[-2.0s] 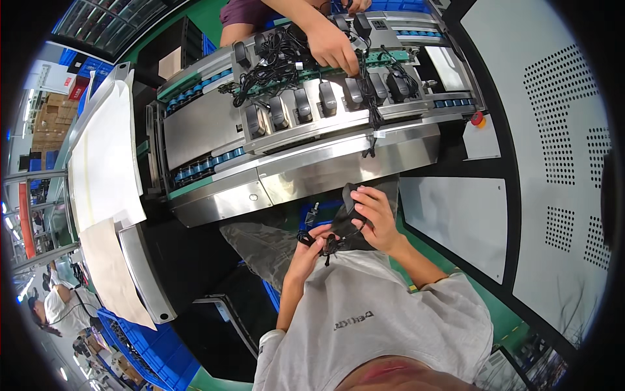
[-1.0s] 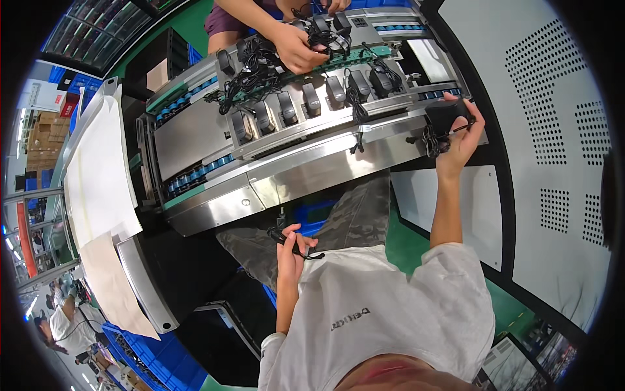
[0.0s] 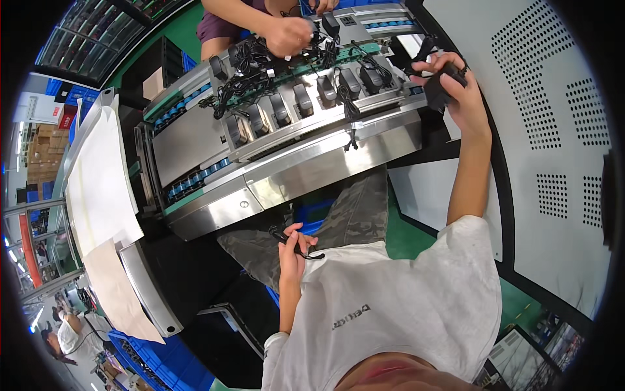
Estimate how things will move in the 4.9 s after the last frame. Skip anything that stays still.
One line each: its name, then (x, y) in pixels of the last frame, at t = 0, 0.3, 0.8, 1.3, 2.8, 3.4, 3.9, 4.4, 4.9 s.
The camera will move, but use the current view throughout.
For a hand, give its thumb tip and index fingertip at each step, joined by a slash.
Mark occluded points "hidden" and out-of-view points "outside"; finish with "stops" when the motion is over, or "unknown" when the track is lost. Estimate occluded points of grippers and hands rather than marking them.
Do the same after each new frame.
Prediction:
black power adapter with cord: (438, 88) (436, 73) (396, 48) (391, 76) (389, 81) (391, 78) (389, 70) (385, 76) (389, 69)
black power adapter with cord: (285, 235) (285, 235) (285, 235) (282, 233) (284, 230) (278, 231) (273, 241) (277, 242) (278, 239)
left hand: (293, 232)/(300, 225) (293, 233)/(300, 226) (292, 231)/(299, 226) (290, 231)/(297, 225) (292, 227)/(298, 223) (287, 228)/(293, 223) (281, 238)/(287, 232) (285, 238)/(291, 233) (286, 236)/(293, 230)
right hand: (442, 73)/(434, 55) (429, 65)/(422, 46) (395, 50)/(379, 33) (381, 65)/(378, 60) (382, 66)/(387, 59) (387, 59)/(384, 48) (335, 74)/(332, 71) (345, 49)/(348, 46) (383, 19)/(385, 18)

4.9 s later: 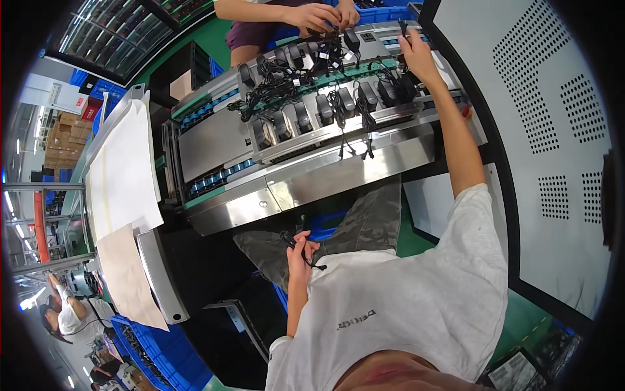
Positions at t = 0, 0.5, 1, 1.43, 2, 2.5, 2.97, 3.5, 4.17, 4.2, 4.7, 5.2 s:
black power adapter with cord: (406, 84) (407, 87) (404, 92) (400, 89) (400, 96) (400, 95) (401, 97) (406, 96) (406, 88) stops
bundled black adapter cable: (365, 113) (365, 113) (365, 113) (365, 113) (365, 113) (365, 113) (365, 113) (365, 113) (365, 113) (365, 114) (377, 93) (372, 89)
left hand: (301, 237)/(308, 233) (288, 239)/(294, 234) (295, 238)/(301, 234) (295, 236)/(301, 233) (303, 232)/(309, 229) (302, 233)/(308, 230) (301, 234)/(307, 231) (297, 234)/(303, 230) (297, 239)/(303, 235) (297, 238)/(303, 235) (298, 239)/(303, 234) (293, 240)/(298, 236)
right hand: (400, 36)/(402, 36) (398, 40)/(401, 41) (377, 54)/(379, 57) (382, 48)/(379, 53) (394, 62)/(394, 61) (390, 65)/(392, 62) (387, 61)/(384, 58) (391, 64)/(387, 57) (380, 139)/(373, 137) (379, 137)/(373, 134) (383, 56)/(380, 51) (362, 64)/(362, 61)

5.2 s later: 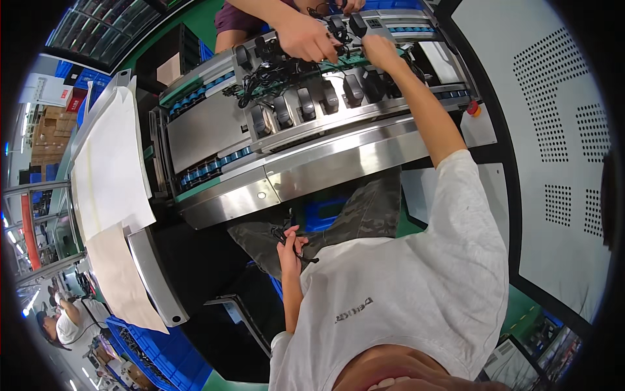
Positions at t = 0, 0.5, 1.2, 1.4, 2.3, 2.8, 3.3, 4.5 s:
black power adapter with cord: (284, 235) (285, 232) (284, 236) (284, 237) (302, 229) (305, 250) (306, 236) (109, 268)
left hand: (292, 232)/(297, 227) (293, 229)/(298, 224) (291, 232)/(296, 227) (291, 233)/(296, 228) (309, 230)/(315, 231) (317, 255)/(320, 251) (304, 243)/(304, 235) (123, 265)/(119, 268)
right hand: (367, 50)/(367, 46) (369, 52)/(365, 47) (368, 50)/(364, 47) (371, 48)/(369, 43) (341, 225)/(337, 214) (327, 252)/(319, 242) (327, 238)/(320, 214) (359, 210)/(357, 204)

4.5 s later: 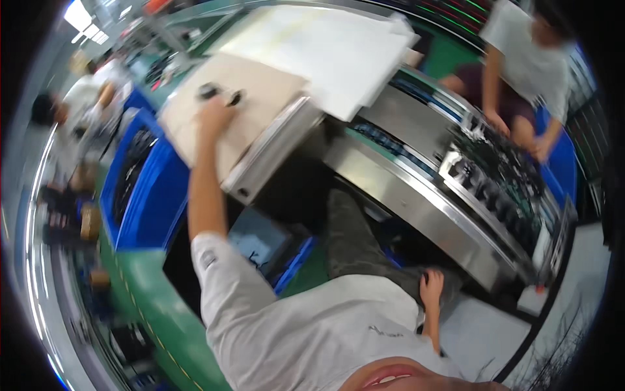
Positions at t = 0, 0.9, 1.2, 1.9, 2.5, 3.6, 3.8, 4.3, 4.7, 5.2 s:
metal socket tray with green strip: hidden hidden hidden hidden hidden hidden hidden (455, 125) (455, 125) (438, 132)
left hand: (229, 109)/(219, 107) (272, 98)/(272, 89) (267, 97)/(268, 89) (273, 95)/(273, 87) (266, 100)/(267, 90) (259, 96)/(262, 87) (263, 96)/(264, 88) (272, 103)/(271, 90) (269, 102)/(270, 93) (271, 104)/(273, 95)
right hand: (422, 278)/(425, 272) (217, 290)/(180, 219) (316, 304)/(236, 262) (476, 330)/(471, 346) (365, 308)/(295, 290) unknown

